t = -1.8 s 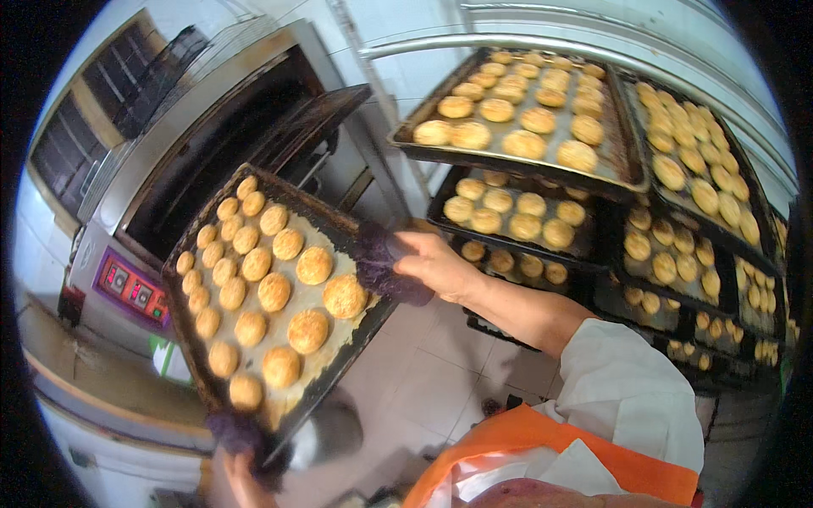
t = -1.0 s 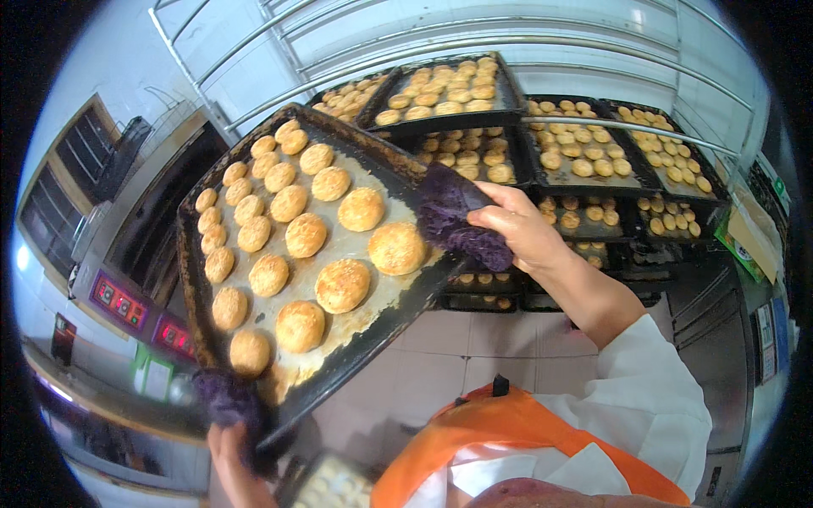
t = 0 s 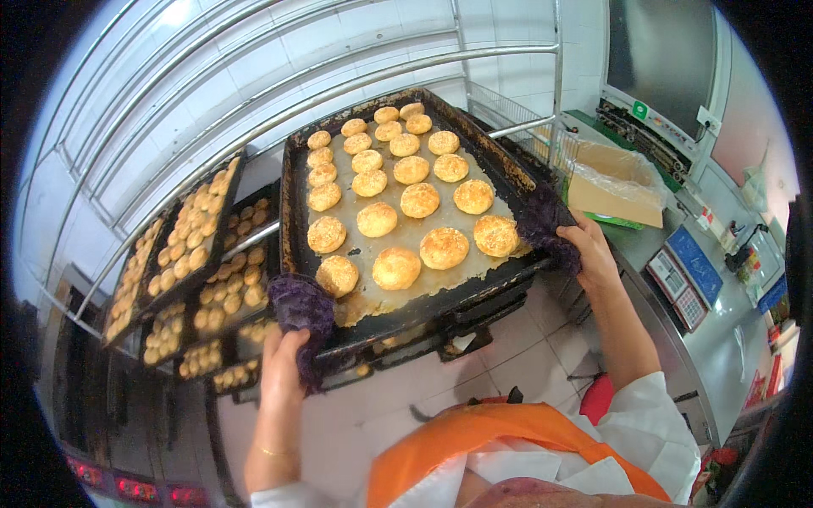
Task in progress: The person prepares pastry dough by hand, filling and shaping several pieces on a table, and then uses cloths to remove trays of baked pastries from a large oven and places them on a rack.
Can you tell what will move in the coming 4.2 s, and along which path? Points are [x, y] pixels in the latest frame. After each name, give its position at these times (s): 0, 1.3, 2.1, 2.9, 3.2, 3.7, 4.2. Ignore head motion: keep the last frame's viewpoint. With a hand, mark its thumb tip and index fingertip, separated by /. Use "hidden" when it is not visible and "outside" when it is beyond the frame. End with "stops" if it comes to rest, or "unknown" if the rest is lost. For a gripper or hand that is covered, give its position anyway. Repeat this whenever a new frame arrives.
black tray of golden baked pastries: [400, 207] [349, 255] [328, 269] [310, 287] [310, 287] hidden hidden
dark purple cloth: [302, 315] [262, 317] [299, 337] [373, 477] outside [205, 433] hidden
dark purple cloth: [547, 226] [465, 216] [449, 215] [378, 446] outside [205, 433] hidden
left hand: [310, 334]/[308, 317] [259, 343]/[263, 348] [307, 340]/[308, 333] [366, 483]/[364, 462] outside/[339, 503] outside outside
right hand: [569, 227]/[554, 205] [470, 212]/[475, 206] [455, 202]/[459, 205] [389, 441]/[372, 425] outside [217, 434]/[193, 429] outside

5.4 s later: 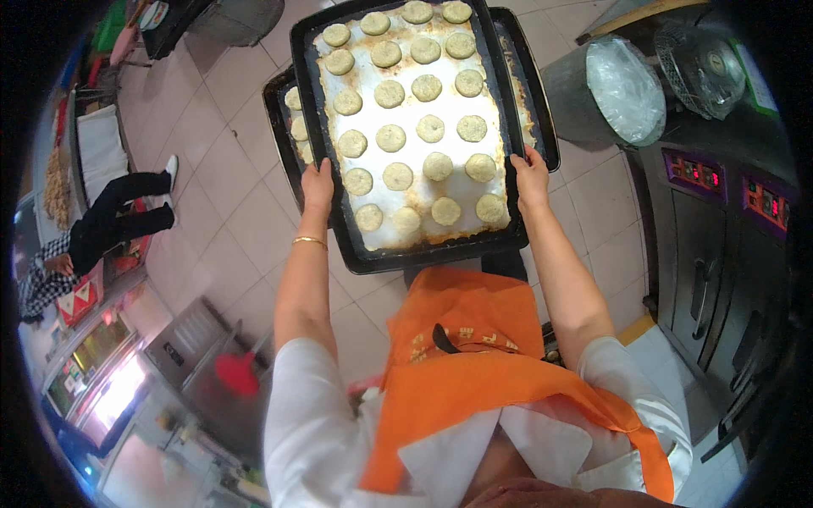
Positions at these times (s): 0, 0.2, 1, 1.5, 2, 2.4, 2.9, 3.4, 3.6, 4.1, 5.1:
black tray of raw pastries: [409, 124] [413, 127] [426, 118] [460, 98] [483, 92] stops
left hand: [327, 159]/[326, 164] [323, 163]/[324, 169] [341, 149]/[347, 153] [383, 122]/[384, 123] [283, 223]/[284, 196] [164, 317]/[164, 311] [133, 294]/[136, 290] [120, 271]/[123, 270] [100, 232]/[102, 232] [92, 136]/[99, 134] [115, 87]/[117, 92]
right hand: [513, 156]/[518, 145] [512, 158]/[514, 146] [568, 152]/[570, 148] [566, 151]/[578, 146] [420, 255]/[430, 231] [241, 278]/[228, 259] [220, 261]/[219, 240] [142, 184]/[147, 174] [131, 177]/[135, 174] [100, 109]/[101, 107] [108, 85]/[110, 81]

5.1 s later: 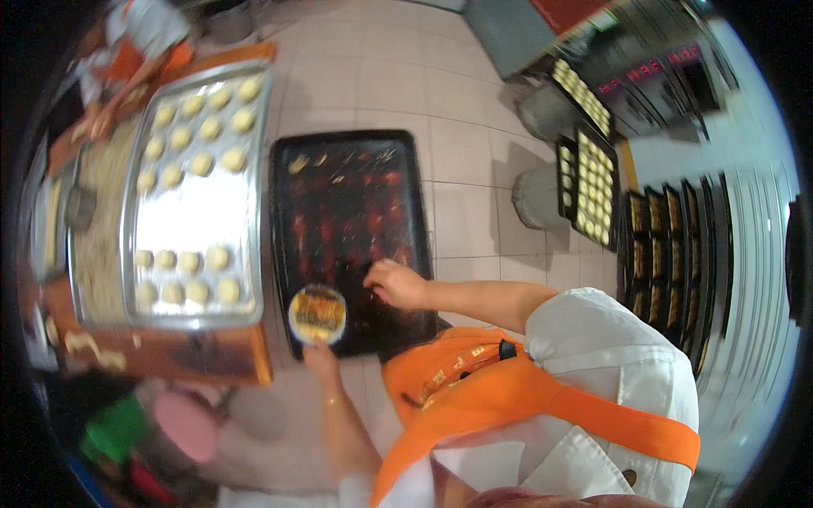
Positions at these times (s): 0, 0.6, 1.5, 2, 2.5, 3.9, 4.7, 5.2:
steel oven door with handle: hidden hidden hidden [711, 121] [711, 121] [722, 106] [732, 143] [732, 143]
steel oven door with handle: hidden hidden [667, 101] [667, 101] [667, 101] [667, 101] [666, 104] [650, 122]
left hand: [314, 333]/[314, 343] [300, 318]/[301, 330] [488, 226]/[474, 234] [591, 204]/[584, 202] [609, 202]/[603, 195] [636, 153]/[631, 155] [640, 142]/[637, 144] [645, 144]/[643, 146]
right hand: [379, 290]/[369, 286] [489, 324]/[485, 320] [642, 275]/[641, 269] [648, 309]/[645, 310] [686, 187]/[684, 183] [714, 111]/[709, 112] [667, 109]/[667, 109] [647, 131]/[645, 128]

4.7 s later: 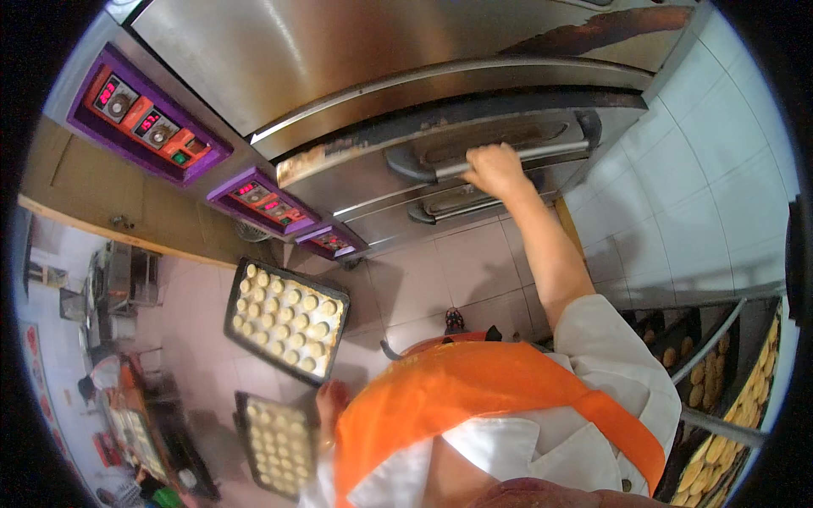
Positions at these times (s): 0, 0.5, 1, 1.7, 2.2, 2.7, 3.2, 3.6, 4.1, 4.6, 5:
dark purple cloth: [647, 455] [647, 455] [647, 455] [645, 431] [646, 409] [648, 442] [508, 434] [395, 365] [334, 356] [316, 349] [310, 334]
dark purple cloth: [647, 455] [647, 455] [647, 455] [645, 431] [646, 409] [648, 442] [525, 431] [460, 338] [424, 173] [377, 137] [404, 206]
steel oven door with handle: [476, 150] [485, 212] [461, 208] stops
black tray of golden baked pastries: hidden [346, 130] [346, 130] [346, 130] [346, 130] [346, 130] [346, 130] [346, 130] [346, 130] [349, 150] [352, 168]
left hand: [332, 381]/[337, 381] [340, 384]/[344, 385] [424, 362]/[430, 345] [470, 414]/[477, 405] [548, 471]/[552, 464] [592, 491]/[610, 473] [480, 443]/[525, 437] [377, 379]/[383, 361] [324, 363]/[322, 351] [290, 362]/[302, 344] [289, 339]/[302, 325]
right hand: [466, 181]/[477, 171] [472, 251]/[475, 238] [415, 337]/[416, 321] [626, 467]/[652, 462] [633, 447]/[652, 438] [636, 473]/[652, 462] [523, 478]/[524, 473] [474, 364]/[471, 342] [426, 163]/[442, 165] [361, 150]/[372, 139] [384, 224]/[388, 213]

